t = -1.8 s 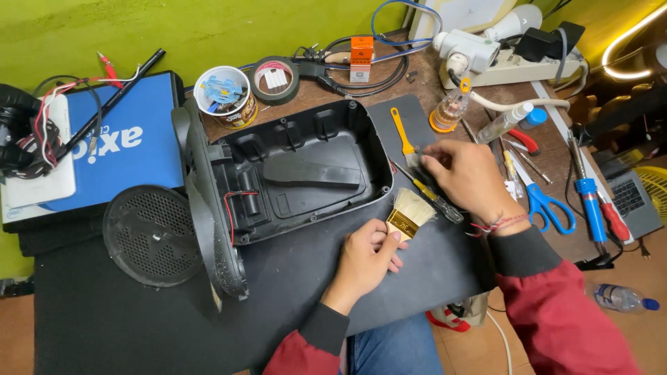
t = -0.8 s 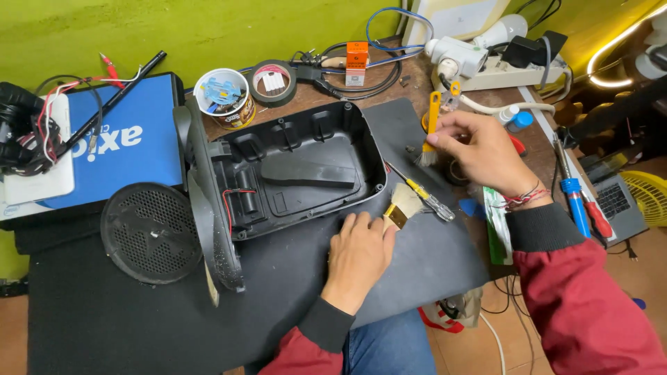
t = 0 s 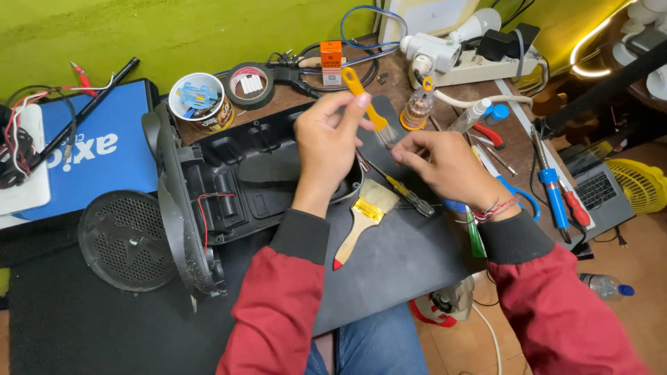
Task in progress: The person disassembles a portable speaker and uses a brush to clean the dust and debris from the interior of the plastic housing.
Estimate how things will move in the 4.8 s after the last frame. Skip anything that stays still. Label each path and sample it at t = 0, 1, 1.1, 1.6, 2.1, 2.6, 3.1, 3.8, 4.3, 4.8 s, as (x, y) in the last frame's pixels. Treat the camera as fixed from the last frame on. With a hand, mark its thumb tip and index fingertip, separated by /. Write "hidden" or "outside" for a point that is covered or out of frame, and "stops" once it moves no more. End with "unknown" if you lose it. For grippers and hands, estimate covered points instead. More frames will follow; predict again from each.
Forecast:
small yellow brush: (368, 106) (396, 109) (398, 105) (390, 122) (386, 138) stops
red toothbrush: hidden hidden hidden hidden hidden (349, 92) (263, 166) (268, 173) (263, 179) (273, 176)
speaker front panel with driver: (182, 203) (182, 203) (182, 203) (182, 203) (182, 203) (182, 203) (190, 204) (198, 204) (192, 205) (192, 204)
left hand: (365, 97)/(368, 99) (394, 146)/(395, 136) (403, 166)/(398, 136) (355, 234)/(355, 236) (264, 250)/(269, 245) (267, 257)/(263, 252) (261, 232)/(254, 232) (267, 229)/(259, 231) (262, 232)/(254, 234) (262, 231)/(255, 235)
right hand: (395, 154)/(393, 152) (398, 122)/(384, 140) (402, 123)/(389, 136) (399, 136)/(401, 133) (359, 154)/(364, 155) (365, 119)/(361, 112) (277, 163)/(275, 159) (284, 171)/(283, 168) (272, 178)/(275, 173) (289, 171)/(291, 168)

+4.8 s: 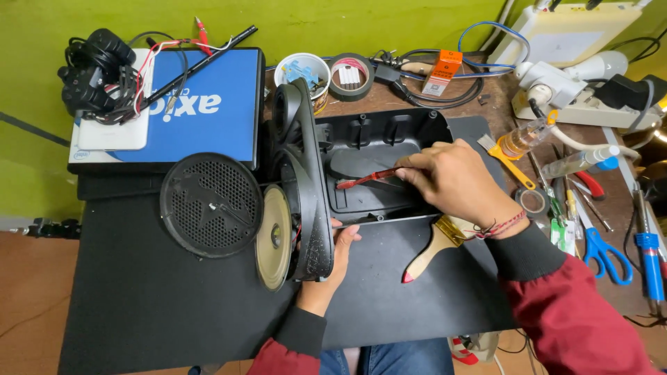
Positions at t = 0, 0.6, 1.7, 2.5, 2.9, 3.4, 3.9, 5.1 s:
red toothbrush: (380, 175) (463, 136) (384, 166) (395, 142) (403, 131) (463, 112) (488, 116) (450, 122)
black plastic speaker housing: (375, 169) (383, 168) (379, 167) (378, 167) (376, 167) (381, 169) (391, 178) (367, 186)
speaker front panel with driver: (300, 185) (301, 186) (297, 185) (299, 186) (299, 185) (297, 187) (297, 194) (274, 198)
left hand: (354, 228)/(341, 229) (353, 227)/(340, 229) (352, 227)/(340, 225) (354, 227)/(338, 225) (357, 227)/(339, 225) (344, 236)/(357, 246) (377, 313)/(351, 330) (253, 262)/(245, 253)
right hand: (401, 174)/(399, 171) (492, 141)/(489, 145) (405, 163)/(413, 173) (414, 145)/(427, 159) (428, 141)/(440, 167) (458, 166)/(470, 164) (472, 179)/(492, 180) (440, 159)/(467, 180)

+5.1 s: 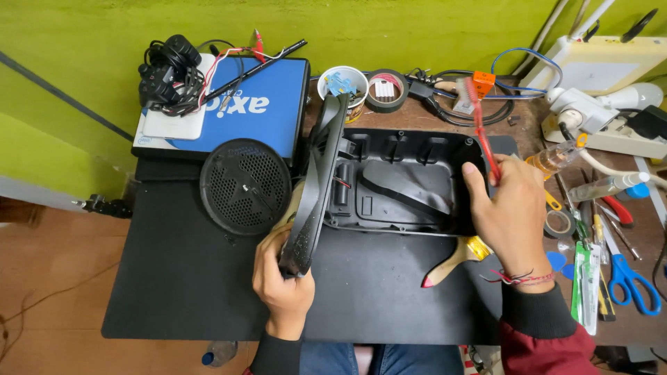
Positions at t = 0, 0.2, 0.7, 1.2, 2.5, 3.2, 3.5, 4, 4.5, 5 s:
red toothbrush: (482, 135) (415, 168) (392, 202) (398, 210) stops
speaker front panel with driver: (316, 187) (318, 186) (320, 186) (324, 192) (331, 190) (286, 184) (280, 184) (283, 189) (282, 186) (287, 178)
round black speaker grille: (246, 186) (246, 186) (246, 186) (246, 186) (275, 212) (266, 205) (249, 211) (254, 216) (249, 211) (255, 201)
left hand: (293, 241)/(287, 233) (298, 240)/(291, 229) (306, 239)/(296, 229) (286, 292)/(269, 252) (257, 250)/(252, 244) (299, 269)/(264, 206) (286, 246)/(247, 211) (290, 248)/(251, 233) (263, 250)/(247, 246) (269, 243)/(248, 243)
right hand: (469, 168)/(494, 189) (432, 186)/(454, 205) (419, 193)/(429, 189) (299, 305)/(328, 211) (287, 265)/(318, 235) (264, 282)/(282, 233) (270, 290)/(274, 242) (330, 283)/(320, 266) (350, 279)/(342, 270) (414, 255)/(402, 252)

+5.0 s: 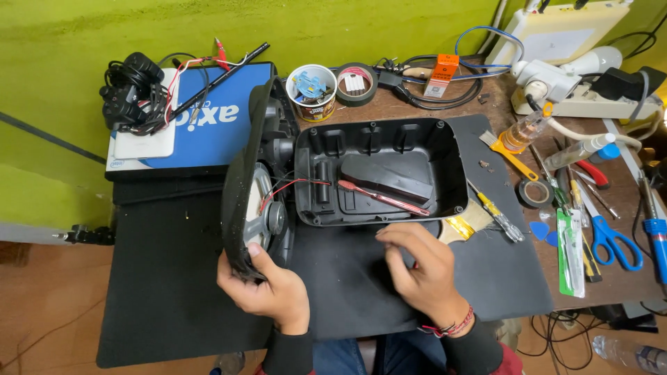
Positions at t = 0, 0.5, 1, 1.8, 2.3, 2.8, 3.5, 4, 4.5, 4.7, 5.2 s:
red toothbrush: (384, 198) (384, 198) (350, 188) (466, 131) (509, 141) (516, 159) (502, 224) (451, 221) (431, 181) (440, 187) (441, 189)
black plastic speaker housing: (381, 173) (381, 173) (381, 173) (381, 173) (406, 181) (406, 179) (387, 214) (369, 238) (375, 234) stops
speaker front panel with driver: (261, 182) (263, 176) (253, 178) (253, 174) (277, 167) (287, 146) (306, 122) (310, 125) (308, 125) (310, 125) (317, 124)
round black speaker grille: (229, 208) (238, 192) hidden hidden hidden hidden hidden hidden hidden hidden hidden
left hand: (249, 249)/(229, 252) (249, 237)/(225, 237) (233, 233)/(214, 233) (234, 235)/(216, 235) (252, 230)/(235, 228) (249, 191)/(237, 186) (262, 165)/(242, 156) (265, 163)/(242, 155) (265, 162)/(237, 148) (249, 166)/(241, 152) (256, 156)/(240, 146)
right hand: (394, 241)/(382, 241) (391, 183)/(388, 170) (373, 191)/(376, 187) (458, 158)/(460, 148) (494, 168)/(502, 164) (504, 171)/(516, 165) (485, 218)/(505, 225) (425, 235)/(451, 246) (413, 204)/(427, 195) (420, 209)/(434, 204) (417, 208)/(435, 205)

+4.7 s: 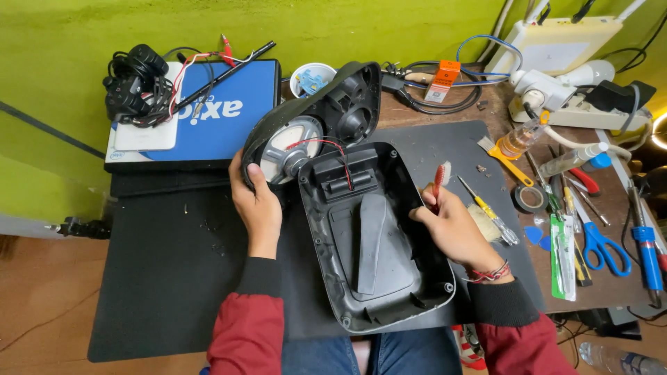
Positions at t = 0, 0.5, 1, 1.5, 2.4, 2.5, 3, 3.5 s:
red toothbrush: (438, 191) (439, 192) (444, 197) (462, 195) (334, 181) (333, 177) (426, 176) (425, 183)
left hand: (250, 163)/(241, 149) (257, 154)/(241, 143) (270, 163)/(234, 148) (262, 190)/(220, 184) (309, 230)/(296, 196) (310, 230)/(298, 197) (307, 227)/(297, 192) (303, 227)/(295, 195)
right hand: (417, 212)/(432, 207) (414, 210)/(432, 208) (416, 204)/(437, 217) (436, 186)/(436, 207) (345, 184)/(341, 180) (346, 182)/(339, 173) (434, 189)/(434, 173) (443, 186)/(440, 183)

